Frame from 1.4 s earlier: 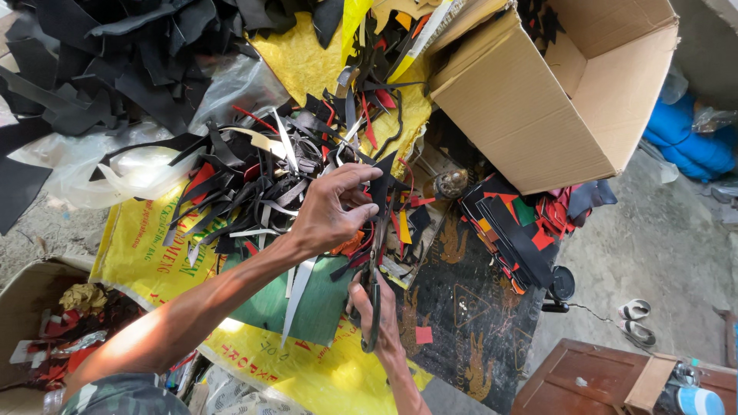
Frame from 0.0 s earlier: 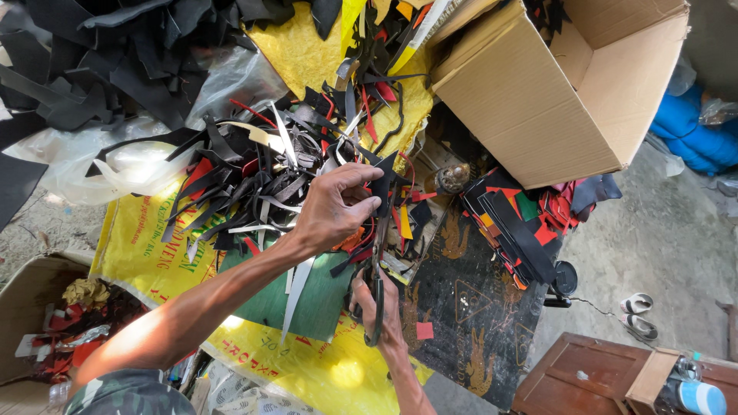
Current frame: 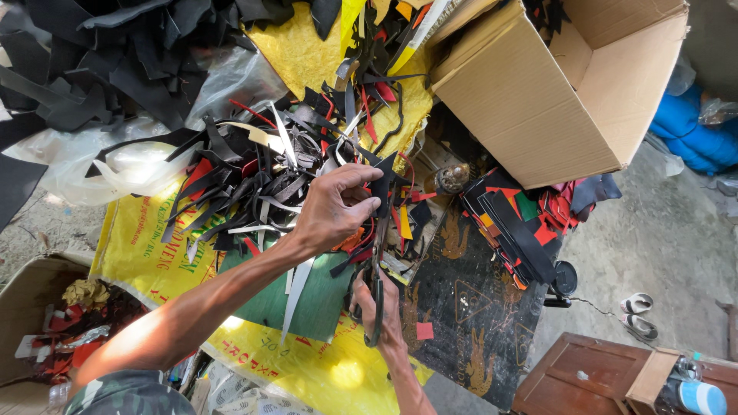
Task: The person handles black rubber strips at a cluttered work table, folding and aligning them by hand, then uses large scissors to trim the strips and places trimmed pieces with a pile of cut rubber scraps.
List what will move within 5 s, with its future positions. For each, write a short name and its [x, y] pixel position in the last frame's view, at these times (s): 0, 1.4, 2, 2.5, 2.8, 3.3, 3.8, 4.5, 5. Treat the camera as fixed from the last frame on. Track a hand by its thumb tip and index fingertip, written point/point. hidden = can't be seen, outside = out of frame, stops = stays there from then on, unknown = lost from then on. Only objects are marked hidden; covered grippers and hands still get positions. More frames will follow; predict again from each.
angular black rubber piece: [383, 181] [383, 177] [384, 183] [384, 182] [385, 183] [384, 183] [385, 186] [392, 204] [393, 206]
left hand: [377, 203]/[381, 173] [376, 200]/[379, 170] [378, 205]/[384, 174] [379, 206]/[383, 174] [377, 204]/[381, 176] [379, 206]/[382, 177] [379, 207]/[383, 180] [383, 225]/[389, 197] [383, 227]/[390, 200]
right hand: [358, 281]/[357, 284] [352, 293]/[354, 282] [348, 282]/[355, 288] [356, 281]/[356, 285] [360, 282]/[357, 289] [362, 285]/[359, 292] [363, 285]/[363, 302] [364, 279]/[361, 288] [369, 282]/[364, 297]

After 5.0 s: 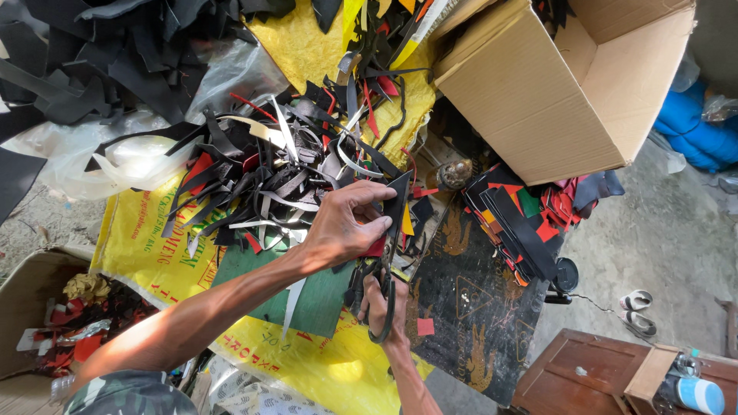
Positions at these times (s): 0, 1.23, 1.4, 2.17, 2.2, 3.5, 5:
large black-handled scissors: [389, 254] [421, 251] [431, 239] [402, 254] [402, 255] [382, 262] [379, 266]
angular black rubber piece: [395, 201] [381, 226] [383, 238] [372, 222] [372, 218] [391, 193] [382, 211]
left hand: [386, 221]/[392, 195] [364, 233]/[374, 201] [365, 237]/[377, 211] [373, 211]/[376, 193] [373, 210]/[376, 188] [383, 205]/[392, 178] [379, 216]/[389, 191]
right hand: [371, 276]/[366, 292] [399, 263]/[382, 274] [408, 251]/[392, 255] [367, 267]/[365, 271] [367, 271]/[365, 274] [352, 288]/[358, 279] [361, 287]/[360, 301]

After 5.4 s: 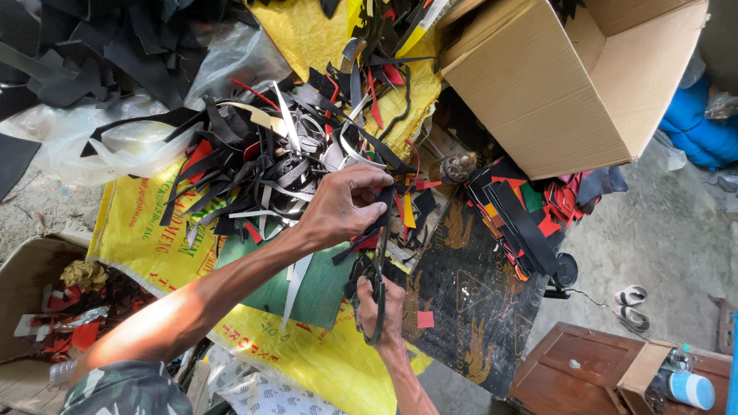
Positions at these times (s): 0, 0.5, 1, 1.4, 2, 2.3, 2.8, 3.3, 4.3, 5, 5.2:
large black-handled scissors: [381, 256] [401, 257] [415, 279] [427, 287] [447, 269] [467, 244] [438, 221] [423, 249] [459, 218] [451, 282] [460, 288]
tapered yellow rubber scrap: [408, 211] [408, 211] [408, 211] [416, 202] [430, 187] [418, 190] [412, 191] [383, 136] [405, 213] [603, 63] hidden
left hand: [383, 207]/[392, 181] [382, 209]/[391, 191] [522, 64]/[515, 43] [411, 216]/[412, 217] [436, 172]/[436, 164] [425, 178]/[426, 169] [414, 176]/[415, 164] [383, 125]/[385, 114] [403, 213]/[404, 219] [523, 88]/[513, 90] [452, 195]/[452, 191]
right hand: [364, 280]/[359, 292] [376, 272]/[380, 290] [392, 292]/[394, 310] [406, 295]/[407, 314] [421, 277]/[413, 284] [433, 246]/[428, 243] [400, 231]/[398, 234] [390, 264]/[389, 268] [431, 232]/[422, 235] [419, 298]/[416, 303] [428, 297]/[425, 302]

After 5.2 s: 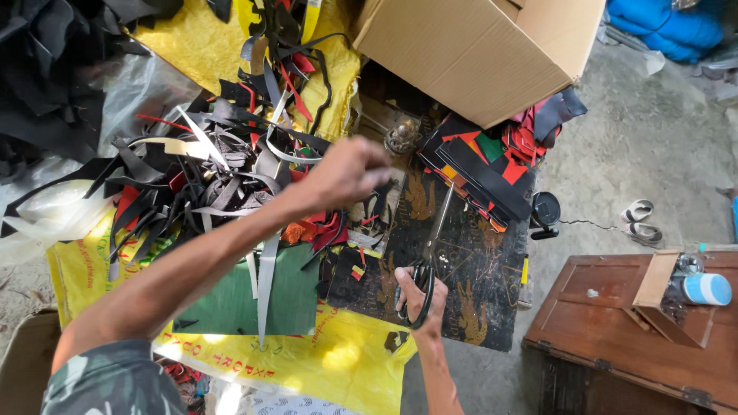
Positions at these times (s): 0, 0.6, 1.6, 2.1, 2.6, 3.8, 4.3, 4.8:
large black-handled scissors: [429, 254] [423, 248] [341, 265] [323, 246] [325, 240] [330, 238] [339, 234] [344, 231]
small black rubber piece: hidden hidden [299, 154] [297, 176] [288, 173] [290, 176] [294, 178] [300, 187]
left hand: [386, 167]/[386, 162] [373, 179]/[379, 175] [282, 158]/[286, 138] [293, 178]/[295, 154] [295, 181]/[296, 157] [298, 182]/[298, 157] [298, 183]/[298, 161] [300, 186]/[307, 169]
right hand: [399, 271]/[399, 276] [395, 267]/[394, 272] [320, 305]/[321, 289] [297, 291]/[309, 272] [299, 276]/[312, 275] [314, 266]/[321, 275] [319, 260]/[332, 278] [323, 253]/[326, 264]

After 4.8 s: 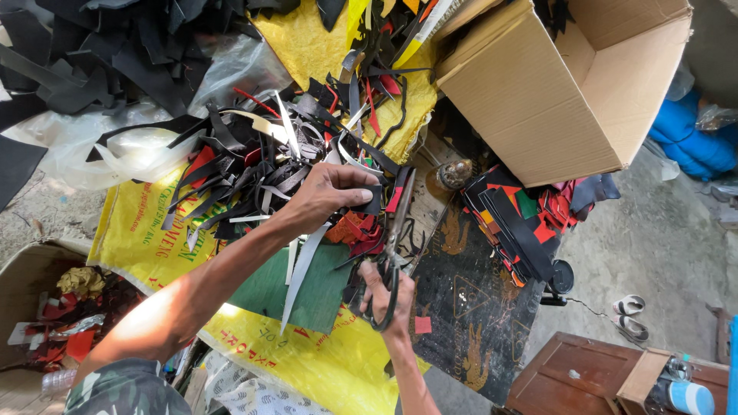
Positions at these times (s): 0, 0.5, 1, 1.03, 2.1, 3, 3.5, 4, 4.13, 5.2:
large black-handled scissors: [391, 249] [434, 219] [434, 226] [433, 227] [429, 285] [421, 273] [417, 262] [361, 290] [363, 279] [420, 243]
small black rubber piece: [368, 198] [377, 219] [379, 214] [379, 214] hidden hidden hidden hidden hidden hidden
long black rubber strip: [378, 158] [378, 158] [378, 158] [378, 158] [378, 158] [397, 115] [390, 123] [340, 158] [340, 167] [380, 208]
left hand: [368, 198]/[376, 185] [373, 231]/[381, 192] [376, 218]/[380, 193] [376, 218]/[379, 191] [539, 65]/[532, 61] [388, 136]/[390, 99] [395, 142]/[395, 127] [355, 167]/[355, 167] [357, 180]/[356, 179] [377, 226]/[373, 218]
right hand: [368, 264]/[365, 275] [394, 232]/[392, 234] [393, 235]/[391, 239] [392, 235]/[391, 239] [401, 295]/[397, 299] [391, 286]/[389, 291] [380, 277]/[377, 280] [351, 328]/[328, 314] [346, 315]/[327, 304] [385, 255]/[379, 258]

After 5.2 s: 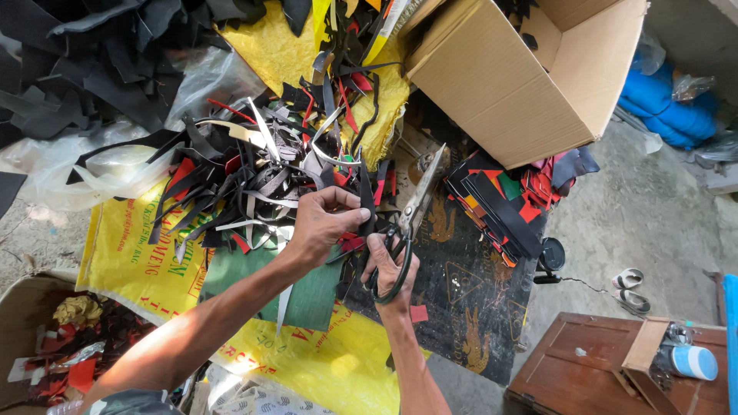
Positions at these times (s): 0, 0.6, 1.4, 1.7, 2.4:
large black-handled scissors: [406, 224] [406, 235] [434, 254] [434, 271] [431, 270]
long black rubber strip: [366, 196] [368, 227] [382, 220] [564, 31] hidden
left hand: [364, 212]/[359, 205] [364, 192]/[357, 180] [391, 191]/[386, 182] [482, 64]/[469, 55] [378, 219]/[380, 217]
right hand: [374, 238]/[369, 243] [372, 256]/[374, 258] [406, 266]/[401, 273] [408, 283]/[403, 288] [405, 283]/[402, 289]

